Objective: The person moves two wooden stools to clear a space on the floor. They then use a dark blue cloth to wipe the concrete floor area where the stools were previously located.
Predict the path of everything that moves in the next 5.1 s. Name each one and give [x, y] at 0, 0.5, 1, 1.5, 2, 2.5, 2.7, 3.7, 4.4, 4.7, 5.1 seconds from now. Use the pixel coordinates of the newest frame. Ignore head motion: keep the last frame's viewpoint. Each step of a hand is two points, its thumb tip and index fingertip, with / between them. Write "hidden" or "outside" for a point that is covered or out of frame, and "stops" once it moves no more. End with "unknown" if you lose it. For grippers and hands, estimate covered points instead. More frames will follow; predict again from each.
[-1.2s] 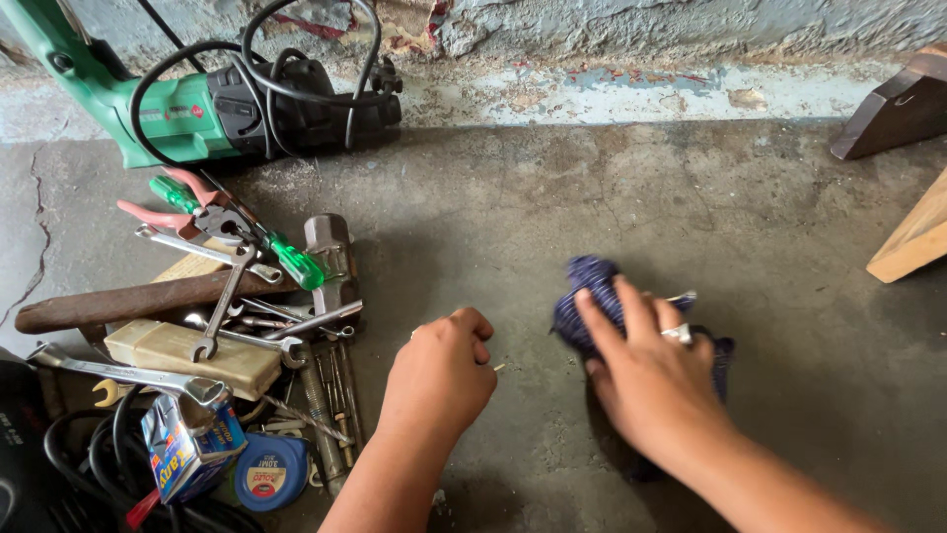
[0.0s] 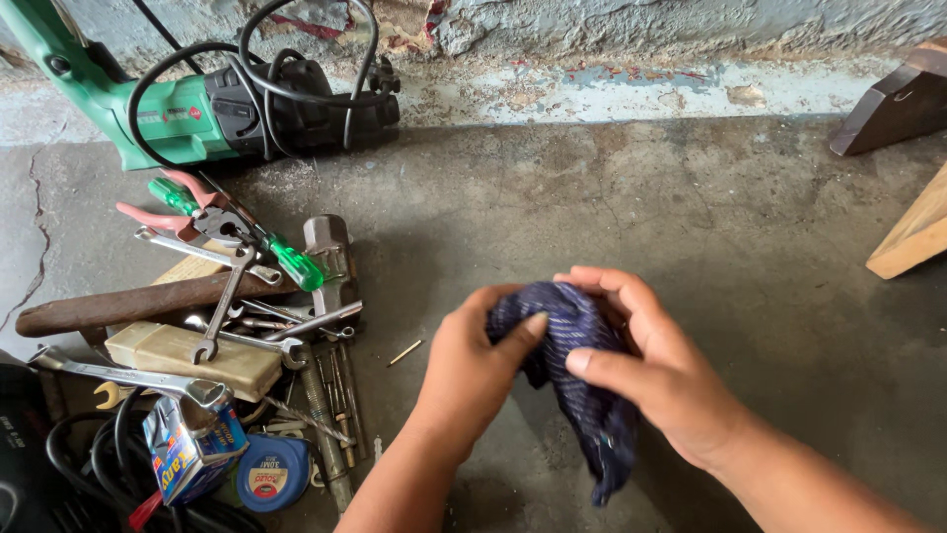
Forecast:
dark blue striped cloth: [570, 355] [580, 307] [647, 292] [512, 385] [639, 383] [503, 468] [567, 357] [631, 295] [524, 450] [640, 502] [533, 521]
left hand: [544, 319]/[527, 297] [573, 338]/[573, 298] [524, 325]/[507, 296] [468, 305]/[458, 287] [454, 319]/[449, 287] [448, 330]/[454, 299] [439, 321]/[446, 294] [453, 321]/[452, 291] [452, 321]/[457, 295] stops
right hand: [576, 362]/[571, 284] [575, 327]/[592, 266] [634, 307]/[657, 253] [551, 438]/[508, 377] [679, 417]/[643, 352] [524, 532]/[511, 425] [574, 415]/[582, 330] [618, 337]/[649, 237] [561, 485]/[492, 416] [649, 522]/[596, 440] outside/[527, 470]

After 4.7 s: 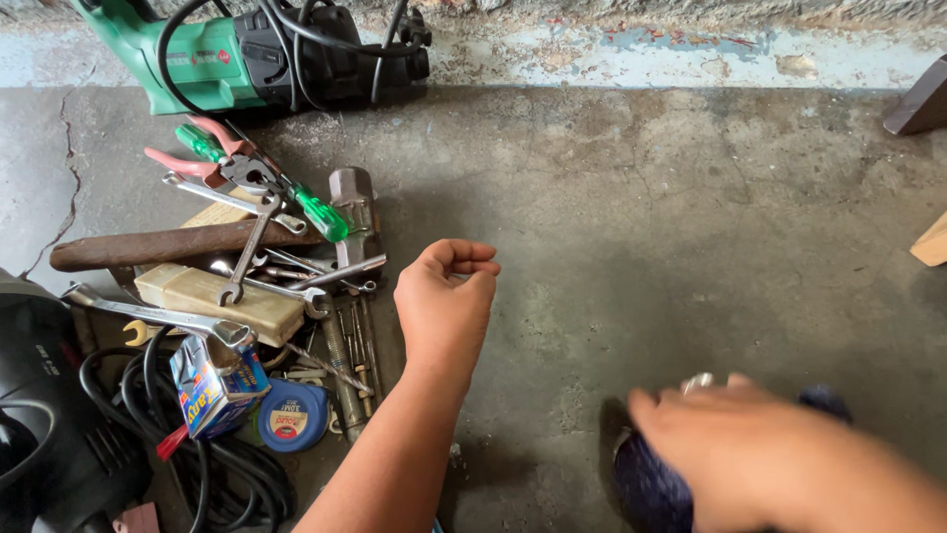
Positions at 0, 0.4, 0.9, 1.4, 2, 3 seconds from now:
dark blue striped cloth: [658, 474] [549, 485] [635, 279] [535, 389] [692, 281] [705, 289]
right hand: [667, 493]/[616, 412] [547, 499]/[545, 436] [619, 337]/[656, 231] [543, 455]/[531, 360] [664, 309]/[734, 246] [694, 289]/[734, 253]

